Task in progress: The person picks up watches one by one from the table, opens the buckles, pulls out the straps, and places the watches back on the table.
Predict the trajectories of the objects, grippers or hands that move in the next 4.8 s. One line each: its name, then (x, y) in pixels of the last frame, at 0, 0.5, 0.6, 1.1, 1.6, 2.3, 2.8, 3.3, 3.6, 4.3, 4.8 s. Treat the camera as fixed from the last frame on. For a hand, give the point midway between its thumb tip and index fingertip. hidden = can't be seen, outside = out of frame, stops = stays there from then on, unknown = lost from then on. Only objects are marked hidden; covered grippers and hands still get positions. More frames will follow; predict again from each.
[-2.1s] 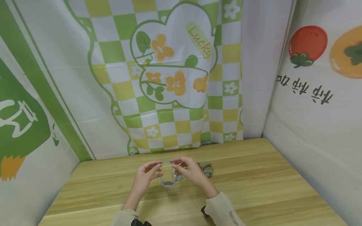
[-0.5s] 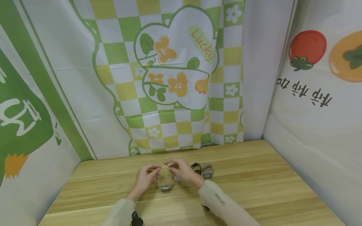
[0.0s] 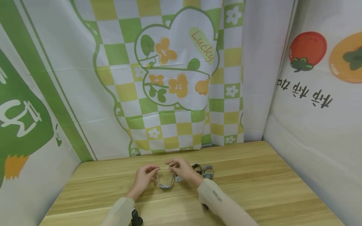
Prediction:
left hand: (155, 167) (156, 168) (156, 168) (156, 168) (156, 167) (169, 166) (173, 168) stops
right hand: (163, 165) (163, 164) (163, 164) (163, 165) (166, 164) (174, 162) (175, 165) (176, 166) stops

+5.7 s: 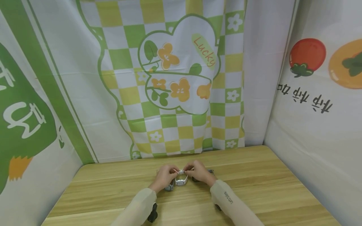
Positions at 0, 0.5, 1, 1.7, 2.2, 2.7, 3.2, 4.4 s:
white digital watch: (181, 179) (182, 177) (182, 172) stops
right hand: (179, 171) (180, 168) (179, 163) stops

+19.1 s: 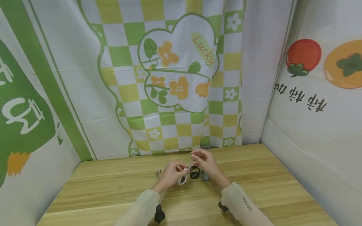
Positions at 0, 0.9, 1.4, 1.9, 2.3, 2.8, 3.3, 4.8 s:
white digital watch: (184, 176) (186, 174) (186, 173) (186, 172) (185, 171) (186, 170) stops
left hand: (184, 169) (184, 165) (184, 163) (184, 162) (182, 160) (180, 158) (180, 158) (176, 158)
right hand: (187, 154) (186, 155) (186, 156) (185, 156) (186, 157) (183, 163) (183, 164) (186, 159)

